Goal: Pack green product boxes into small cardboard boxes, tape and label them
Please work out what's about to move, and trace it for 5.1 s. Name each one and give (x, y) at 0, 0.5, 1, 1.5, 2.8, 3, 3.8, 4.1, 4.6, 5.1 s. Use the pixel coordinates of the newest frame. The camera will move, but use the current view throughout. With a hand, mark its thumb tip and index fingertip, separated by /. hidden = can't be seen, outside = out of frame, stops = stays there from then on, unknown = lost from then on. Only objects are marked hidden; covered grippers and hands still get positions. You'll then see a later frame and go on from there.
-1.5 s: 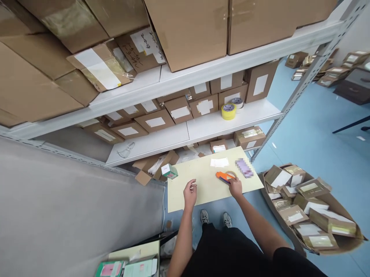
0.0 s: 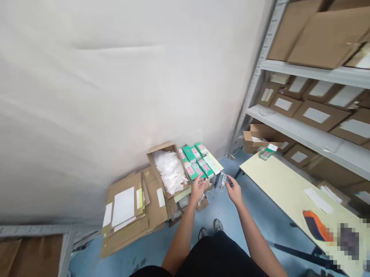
small cardboard box with white labels: (124, 205) (124, 205) (124, 205) (126, 206) (151, 183) (182, 175) (268, 172) (272, 165) (286, 166) (286, 167)
left hand: (206, 180)/(204, 174) (166, 204)/(162, 197) (125, 224)/(119, 219) (111, 230)/(110, 224) (119, 223)/(122, 209) (156, 206)/(157, 193) (240, 173)/(243, 167) (246, 162)/(250, 159) (264, 160)/(266, 155) (283, 177)/(288, 175)
right hand: (226, 181)/(226, 175) (179, 191)/(178, 184) (145, 208)/(145, 198) (137, 224)/(137, 214) (171, 202)/(174, 187) (203, 201)/(205, 185) (281, 203)/(286, 195) (281, 192)/(286, 187) (291, 191)/(294, 187) (276, 186)/(280, 180)

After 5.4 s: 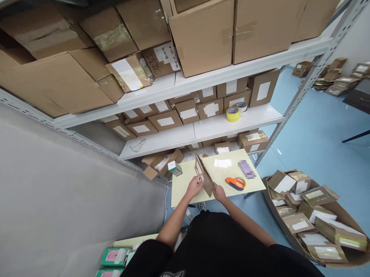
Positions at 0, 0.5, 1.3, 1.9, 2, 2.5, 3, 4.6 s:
small cardboard box with white labels: (204, 175) (204, 174) (197, 174) (198, 176) (198, 175) (199, 174) (196, 173) (191, 177)
right hand: (213, 188)/(210, 183) (217, 184)/(213, 180) (211, 171)/(214, 165) (213, 173)/(214, 169) (211, 175)/(215, 169) (211, 179)/(211, 170) (208, 181)/(208, 170) (202, 185)/(203, 176)

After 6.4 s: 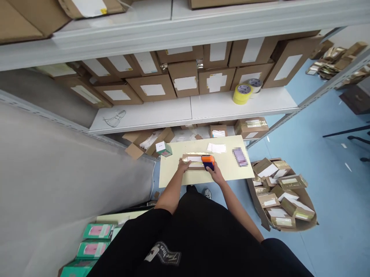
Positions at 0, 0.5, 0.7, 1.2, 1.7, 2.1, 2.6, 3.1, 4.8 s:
orange and blue tape dispenser: (208, 162) (201, 164) (199, 165) (197, 165) (197, 164) (198, 164) (198, 163) (197, 163) (221, 162)
left hand: (192, 161)/(184, 160) (187, 159)/(182, 157) (190, 155)/(192, 162) (191, 154)/(190, 154) (184, 152)/(183, 151) (177, 157)/(176, 156) (176, 161)/(177, 162) unknown
right hand: (208, 167)/(210, 161) (201, 169)/(202, 163) (200, 169)/(201, 162) (198, 169)/(199, 161) (198, 166)/(199, 163) (199, 164)/(204, 165) (198, 163)/(203, 163) (198, 163)/(204, 164) (215, 162)/(220, 161)

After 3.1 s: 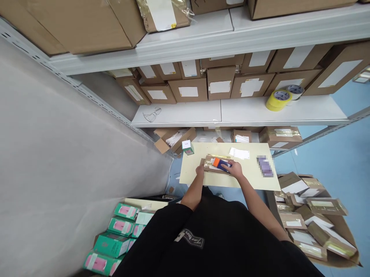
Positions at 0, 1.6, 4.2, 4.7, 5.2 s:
orange and blue tape dispenser: (221, 164) (245, 167) (254, 173) stops
right hand: (222, 164)/(227, 166) (238, 166)/(243, 166) (230, 170)/(232, 164) (235, 166)/(236, 158) (226, 174)/(227, 164)

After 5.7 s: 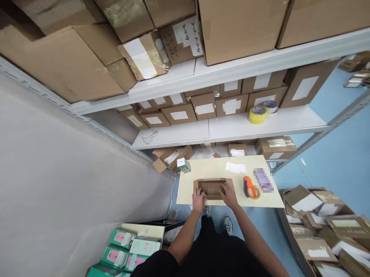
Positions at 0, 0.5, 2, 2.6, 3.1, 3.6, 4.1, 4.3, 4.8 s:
small cardboard box with white labels: (213, 189) (205, 196) outside outside outside outside (209, 218) (215, 205) (217, 182)
bunch of white packing paper: hidden hidden hidden outside outside outside (214, 225) (220, 212) (216, 187)
left hand: (205, 199)/(206, 197) (200, 216)/(203, 213) outside outside outside outside (210, 240)/(209, 235) (214, 226)/(213, 220) (207, 192)/(210, 190)
right hand: (220, 191)/(220, 184) (210, 190)/(206, 182) outside outside outside outside (223, 216)/(217, 202) (230, 205)/(225, 192) (226, 183)/(225, 172)

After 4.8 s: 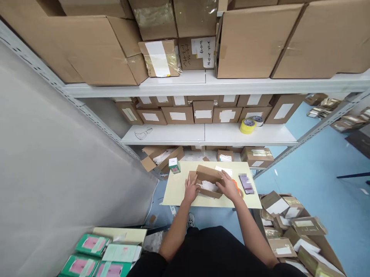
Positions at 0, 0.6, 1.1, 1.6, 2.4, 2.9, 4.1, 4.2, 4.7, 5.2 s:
small cardboard box with white labels: (209, 182) (199, 180) (198, 180) (198, 180) (200, 179) (200, 181) outside outside outside outside
green product box: (175, 165) (175, 165) (171, 167) (176, 164) (201, 180) (200, 182) outside outside outside outside
bunch of white packing paper: (209, 186) (197, 180) (197, 180) (197, 180) hidden hidden hidden hidden hidden hidden
left hand: (198, 192)/(201, 190) (179, 180)/(181, 174) (168, 166)/(166, 161) (162, 165)/(162, 161) (195, 185)/(196, 178) (195, 194)/(195, 189) outside outside outside outside
right hand: (218, 182)/(218, 172) (184, 167)/(186, 163) (171, 163)/(171, 164) (183, 163)/(188, 159) (211, 176)/(217, 172) (210, 186)/(213, 179) outside/(156, 263) outside outside outside

